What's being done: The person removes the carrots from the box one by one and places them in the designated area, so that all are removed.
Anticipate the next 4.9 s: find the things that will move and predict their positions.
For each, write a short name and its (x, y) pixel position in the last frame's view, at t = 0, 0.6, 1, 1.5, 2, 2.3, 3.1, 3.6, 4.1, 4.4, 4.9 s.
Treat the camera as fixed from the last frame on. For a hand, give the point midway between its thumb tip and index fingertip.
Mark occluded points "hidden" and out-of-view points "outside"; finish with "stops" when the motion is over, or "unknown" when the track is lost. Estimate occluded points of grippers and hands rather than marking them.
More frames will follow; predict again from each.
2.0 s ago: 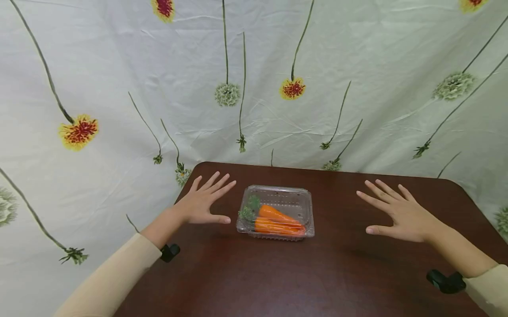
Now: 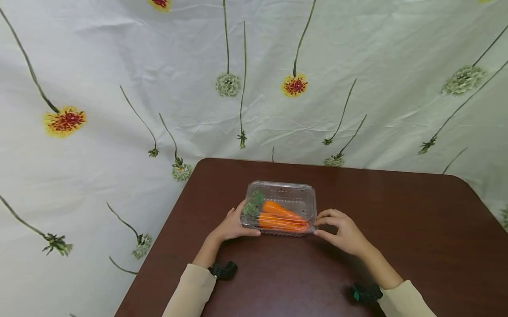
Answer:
right hand: (303, 230) (304, 223) (304, 199) (306, 168) (307, 152) (306, 154) (302, 173) (302, 176) (303, 178) (302, 179) (307, 172)

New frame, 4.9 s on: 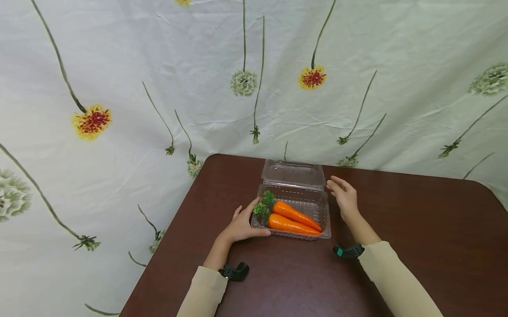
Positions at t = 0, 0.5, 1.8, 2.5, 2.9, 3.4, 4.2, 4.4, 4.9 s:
orange carrot with green top: (287, 225) (287, 225) (287, 224) (287, 220) (288, 210) (295, 201) (305, 199) (310, 197) (329, 196)
right hand: (320, 178) (299, 191) (275, 222) (273, 219) (276, 208) (284, 200) (293, 194) (299, 192) (318, 191)

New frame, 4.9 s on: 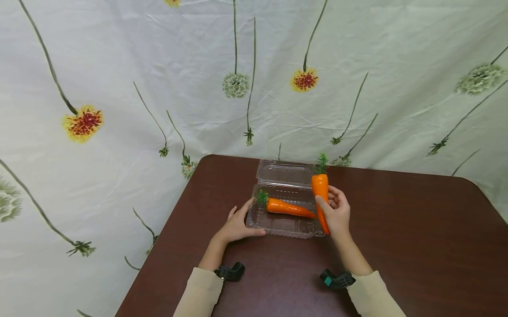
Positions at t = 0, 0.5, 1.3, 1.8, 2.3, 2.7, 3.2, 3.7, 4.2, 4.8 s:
orange carrot with green top: (321, 195) (333, 201) (341, 208) stops
right hand: (311, 190) (323, 195) (331, 202) (330, 204) (330, 205) (331, 205) (334, 202) (310, 198) (288, 197) (276, 198)

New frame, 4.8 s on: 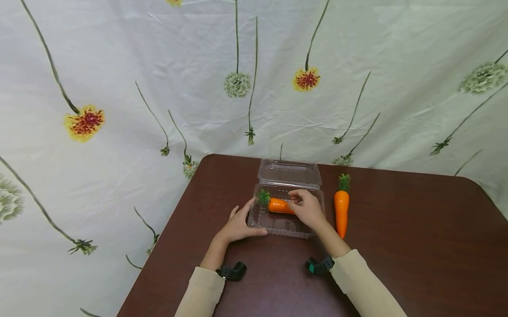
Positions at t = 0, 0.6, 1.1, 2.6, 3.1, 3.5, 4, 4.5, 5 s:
orange carrot with green top: (286, 207) (285, 206) (284, 207) (297, 187) (312, 187) (330, 189) (349, 197) (363, 204) (371, 209)
right hand: (277, 198) (275, 206) (274, 208) (287, 187) (303, 184) (320, 186) (340, 195) (355, 202) (363, 207)

